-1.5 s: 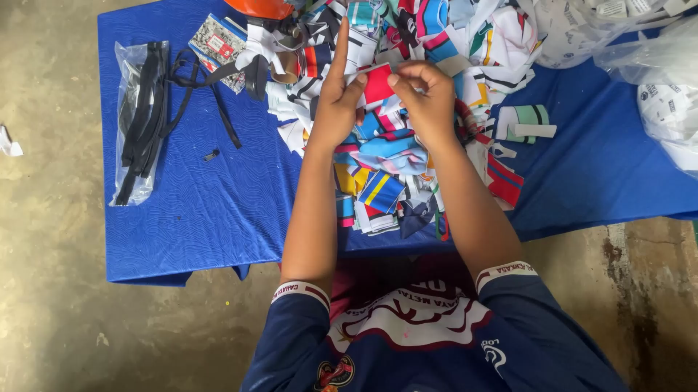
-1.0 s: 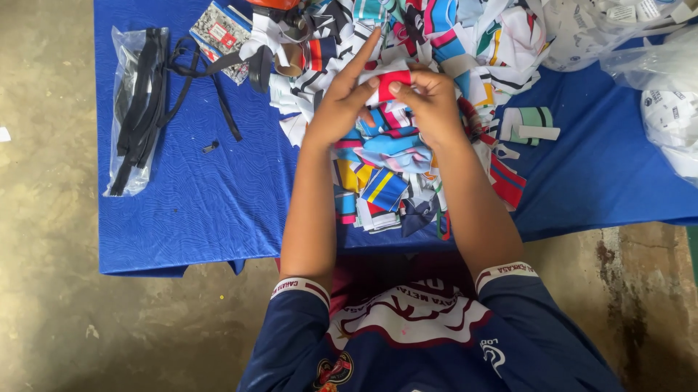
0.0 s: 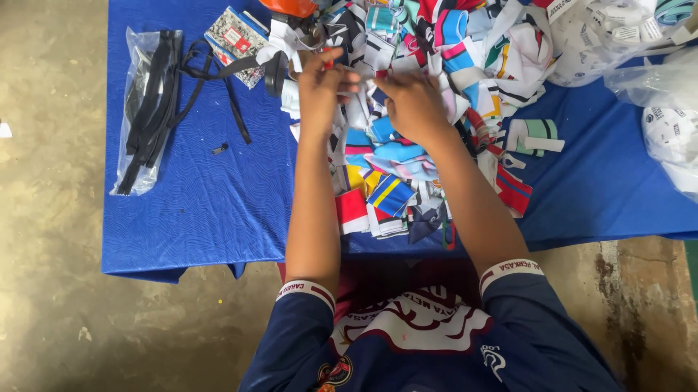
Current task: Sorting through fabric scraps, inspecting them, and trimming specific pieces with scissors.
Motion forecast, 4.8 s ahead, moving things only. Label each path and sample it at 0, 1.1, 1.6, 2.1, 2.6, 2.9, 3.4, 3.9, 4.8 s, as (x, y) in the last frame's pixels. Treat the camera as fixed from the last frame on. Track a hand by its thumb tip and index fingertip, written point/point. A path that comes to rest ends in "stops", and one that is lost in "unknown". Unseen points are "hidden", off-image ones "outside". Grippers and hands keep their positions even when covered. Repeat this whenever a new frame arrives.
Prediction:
navy and white fabric strip: (380, 95) (434, 72) (436, 73) (456, 70) (400, 75) (442, 66) (400, 105) (459, 73) (436, 92)
mint fabric strip with black stripe: hidden (403, 128) (403, 128) (403, 128) (403, 128) (420, 108) (391, 122) (429, 98) (413, 102)
left hand: (338, 70)/(341, 50) (395, 89)/(398, 90) (371, 69)/(370, 52) (375, 83)/(377, 62) (360, 73)/(361, 53) (414, 108)/(411, 69) (329, 65)/(316, 38) (408, 95)/(409, 97) (378, 83)/(372, 57)
right hand: (392, 100)/(374, 78) (460, 59)/(453, 63) (462, 67)/(459, 78) (536, 62)/(529, 45) (404, 95)/(402, 94) (468, 70)/(463, 38) (393, 129)/(407, 126) (435, 69)/(433, 86) (409, 93)/(415, 82)

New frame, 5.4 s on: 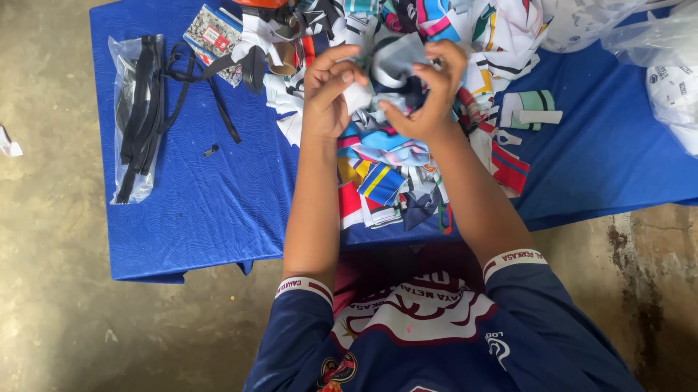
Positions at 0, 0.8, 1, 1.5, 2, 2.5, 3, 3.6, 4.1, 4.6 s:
navy and white fabric strip: (408, 87) (408, 114) stops
mint fabric strip with black stripe: (388, 71) (389, 64) (389, 65) (420, 55) (399, 79) (397, 78) (383, 73) (380, 64) (383, 60) (397, 63)
left hand: (354, 75)/(358, 50) (365, 72)/(375, 89) (403, 87)/(387, 92) (399, 88)/(399, 66) (395, 87)/(394, 61) (392, 72)/(387, 83) (375, 61)/(379, 53) (370, 62)/(382, 62) (366, 64)/(376, 58) (377, 68)/(386, 61)
right hand: (382, 97)/(413, 67) (425, 67)/(391, 72) (416, 67)/(405, 83) (441, 45)/(438, 37) (392, 72)/(400, 78) (402, 65)/(401, 68) (385, 80)/(377, 72) (383, 80)/(373, 75) (389, 81)/(379, 50) (396, 95)/(376, 39)

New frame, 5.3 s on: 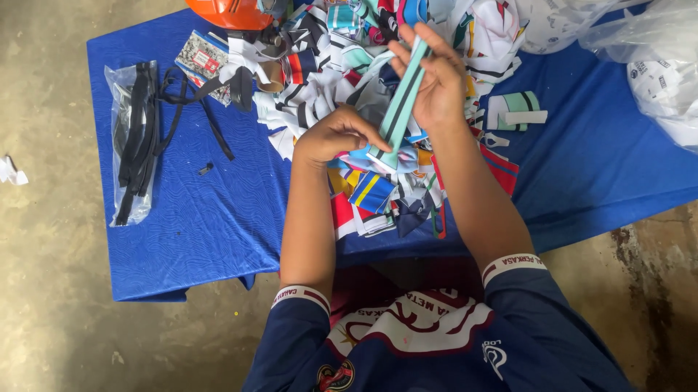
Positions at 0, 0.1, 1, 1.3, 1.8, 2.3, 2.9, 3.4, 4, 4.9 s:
mint fabric strip with black stripe: (401, 105) (407, 96) (371, 85) (370, 95) (348, 93) (355, 93) (401, 79) (373, 45) (359, 83) (355, 95)
left hand: (367, 147)/(389, 146) (378, 131)/(395, 114) (367, 87)/(360, 95) (369, 94)/(368, 80) (324, 70)/(320, 45) (341, 77)/(337, 55) (390, 120)/(395, 123) (352, 78)/(348, 55) (348, 75)/(346, 56) (350, 81)/(347, 66)
right hand: (423, 61)/(416, 28) (425, 55)/(421, 26) (387, 75)/(389, 44) (378, 86)/(380, 53) (370, 117)/(348, 89) (374, 112)/(360, 73) (436, 67)/(429, 18) (421, 69)/(420, 23) (377, 81)/(388, 34) (357, 98)/(359, 95)

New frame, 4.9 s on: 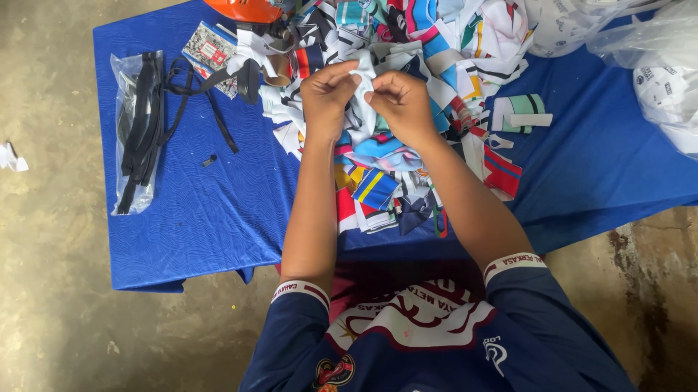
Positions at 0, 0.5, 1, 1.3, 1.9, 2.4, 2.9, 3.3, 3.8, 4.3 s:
mint fabric strip with black stripe: (363, 91) (373, 84) (366, 103) (365, 99) (359, 96) (368, 103) (348, 98) (355, 100) (358, 101) (370, 104)
left hand: (359, 77)/(357, 62) (344, 69)/(346, 58) (373, 85)/(378, 77) (358, 73)/(360, 63) (328, 62)/(337, 50) (343, 105)/(367, 61) (340, 72)/(341, 49) (355, 77)/(340, 35) (361, 77)/(349, 47) (361, 81)/(365, 41)
right hand: (365, 95)/(368, 92) (387, 77)/(389, 53) (381, 89)/(371, 64) (372, 87)/(372, 82) (367, 99)/(364, 83) (368, 103)/(368, 79) (355, 110)/(360, 92) (362, 102)/(365, 91) (373, 85)/(377, 109) (370, 93)/(361, 96)

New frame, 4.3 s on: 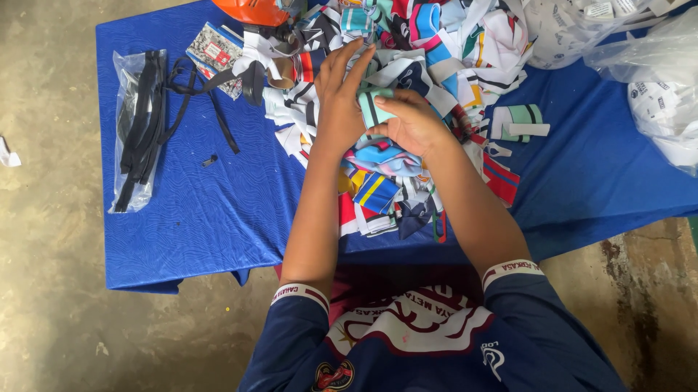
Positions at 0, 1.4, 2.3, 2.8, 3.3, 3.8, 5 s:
mint fabric strip with black stripe: (376, 109) (387, 91) (407, 113) (417, 112) (406, 89) (400, 72) (395, 81)
left hand: (367, 86)/(373, 48) (391, 101)/(377, 124) (384, 154)/(379, 169) (392, 157)/(382, 170) (361, 98)/(334, 116) (338, 82)/(334, 68) (383, 98)/(388, 101)
right hand: (376, 99)/(368, 101) (390, 79)/(388, 83) (453, 66)/(441, 70) (476, 60)/(466, 49) (468, 57)/(479, 48) (444, 60)/(456, 37) (423, 73)/(419, 49)

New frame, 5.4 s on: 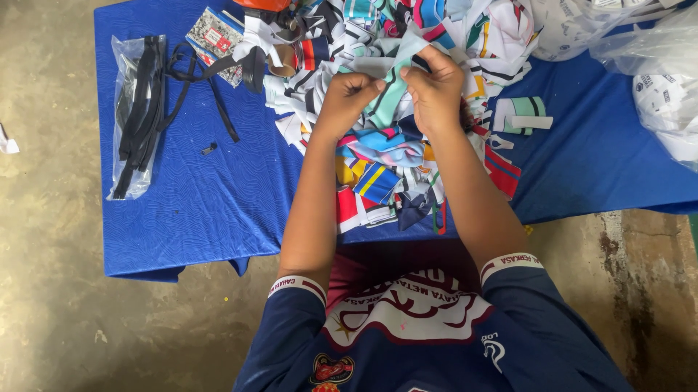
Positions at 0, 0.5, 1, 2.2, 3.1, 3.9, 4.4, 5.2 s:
mint fabric strip with black stripe: (396, 81) (389, 70) (368, 92) (386, 94) (389, 95) (368, 98) (359, 99) (357, 95)
left hand: (384, 83)/(358, 103) (394, 98)/(392, 100) (353, 60)/(358, 55) (389, 82)/(395, 81) (391, 81)/(389, 93) (365, 79)/(367, 84) (356, 75)/(350, 74) (330, 73)/(333, 80)
right hand: (401, 68)/(406, 44) (373, 89)/(382, 64) (380, 85)/(378, 73) (394, 77)/(385, 57) (410, 67)/(408, 45) (383, 81)/(385, 59) (367, 104)/(365, 79) (374, 109)/(375, 98)

